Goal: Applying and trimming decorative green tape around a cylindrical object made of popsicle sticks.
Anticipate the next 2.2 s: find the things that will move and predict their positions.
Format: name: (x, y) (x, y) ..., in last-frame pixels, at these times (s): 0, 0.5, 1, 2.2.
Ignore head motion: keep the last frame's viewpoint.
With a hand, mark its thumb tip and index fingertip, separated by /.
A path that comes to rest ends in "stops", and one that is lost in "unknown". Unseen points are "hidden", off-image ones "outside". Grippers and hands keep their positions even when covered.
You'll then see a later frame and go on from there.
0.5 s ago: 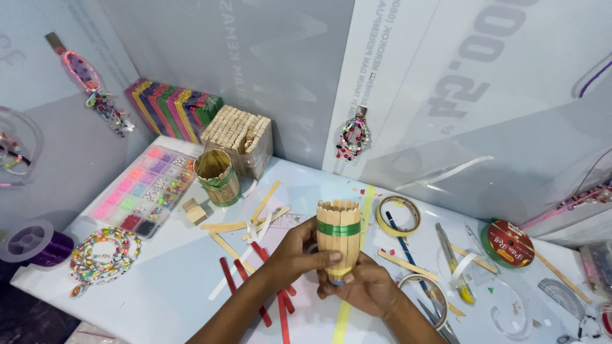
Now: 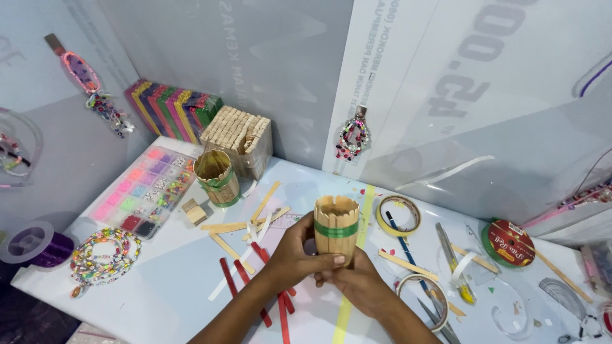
popsicle stick cylinder with green tape band: (337, 236) (334, 236) (329, 235) (319, 226)
left hand: (342, 258)/(339, 219) (345, 255)/(337, 208) (320, 226)/(320, 226) (318, 227)/(309, 208)
right hand: (323, 272)/(316, 249) (319, 267)/(320, 271) (311, 260)/(329, 232) (330, 242)/(333, 212)

